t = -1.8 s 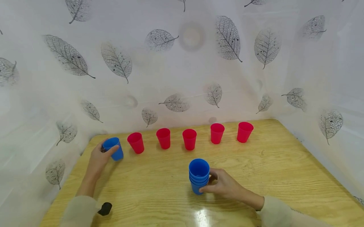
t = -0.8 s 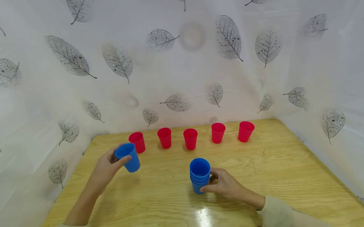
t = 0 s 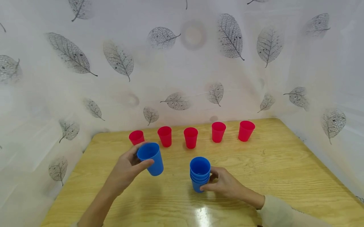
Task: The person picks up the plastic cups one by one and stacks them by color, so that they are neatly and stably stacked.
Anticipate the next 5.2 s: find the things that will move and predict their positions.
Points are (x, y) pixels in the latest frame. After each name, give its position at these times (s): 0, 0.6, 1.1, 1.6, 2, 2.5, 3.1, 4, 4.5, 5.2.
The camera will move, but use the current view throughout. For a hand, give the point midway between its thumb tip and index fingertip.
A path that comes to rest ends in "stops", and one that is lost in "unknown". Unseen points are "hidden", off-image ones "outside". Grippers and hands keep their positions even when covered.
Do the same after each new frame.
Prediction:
blue plastic cup: (151, 159) (175, 153) (191, 148) (200, 152) (200, 156) (200, 158) (201, 165) (203, 164) (208, 161) (229, 149)
stack of blue plastic cups: (200, 177) (200, 177) (200, 177) (200, 179) (200, 181) (200, 181) (200, 180) (203, 178) (207, 174) (227, 161)
left hand: (151, 152) (175, 147) (193, 142) (202, 146) (203, 150) (203, 152) (195, 152) (167, 158) (153, 160) (138, 155)
right hand: (199, 181) (199, 181) (199, 180) (199, 180) (199, 181) (199, 180) (199, 182) (201, 179) (206, 176) (226, 161)

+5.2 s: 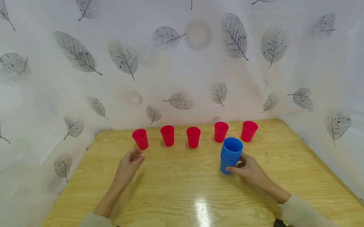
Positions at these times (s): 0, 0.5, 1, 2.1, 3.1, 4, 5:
blue plastic cup: (232, 149) (254, 145) (272, 141) (290, 132) stops
stack of blue plastic cups: (229, 161) (250, 156) (266, 153) (283, 143) stops
red plastic cup: (140, 139) (140, 139) (140, 139) (141, 138) (141, 138) (147, 153) (156, 169)
left hand: (141, 153) (130, 148) (132, 140) (139, 134) (140, 136) (147, 151) (157, 167)
right hand: (228, 161) (247, 156) (264, 152) (282, 144) (279, 145) (259, 133) (254, 129)

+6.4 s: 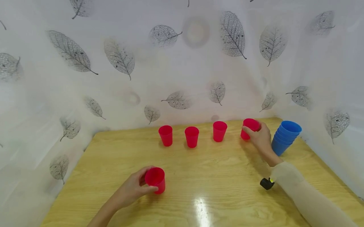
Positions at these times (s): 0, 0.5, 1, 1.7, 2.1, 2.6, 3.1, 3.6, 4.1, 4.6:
red plastic cup: (250, 129) (246, 127) (233, 131) (203, 141) (188, 145) (175, 151) (164, 154) (155, 161) (158, 172) (158, 173)
right hand: (250, 123) (245, 122) (232, 127) (201, 138) (186, 142) (173, 147) (161, 149) (152, 158) (153, 161) (163, 156)

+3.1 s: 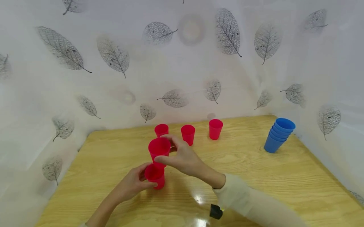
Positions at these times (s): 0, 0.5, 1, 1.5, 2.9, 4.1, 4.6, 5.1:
red plastic cup: (160, 153) (151, 160) (154, 171) stops
right hand: (157, 148) (148, 157) (149, 160) (160, 155) (229, 128) (216, 126) (215, 126) (218, 128)

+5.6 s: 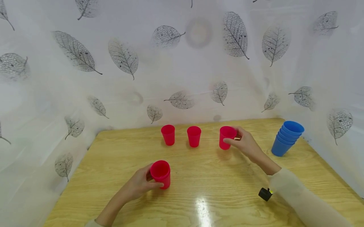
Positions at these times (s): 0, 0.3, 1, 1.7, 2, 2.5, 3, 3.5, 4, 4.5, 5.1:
red plastic cup: (227, 137) (226, 142) (213, 153) (183, 158) (169, 158) (156, 156) (156, 159) (160, 168) stops
right hand: (226, 134) (224, 139) (211, 151) (180, 156) (167, 156) (153, 154) (154, 157) (167, 151) (194, 149) (210, 140) (203, 134)

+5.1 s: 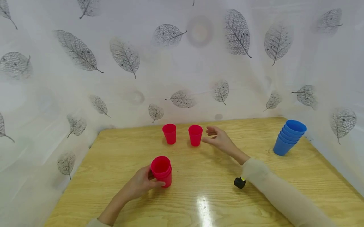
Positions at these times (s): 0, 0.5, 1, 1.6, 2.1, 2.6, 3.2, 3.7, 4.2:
red plastic cup: (195, 136) (195, 135) (195, 135) (200, 138) (206, 145) (204, 154) (191, 163) (170, 161) (158, 156)
right hand: (205, 133) (196, 133) (193, 134) (197, 137) (202, 145) (201, 152) (187, 160) (166, 159) (153, 154)

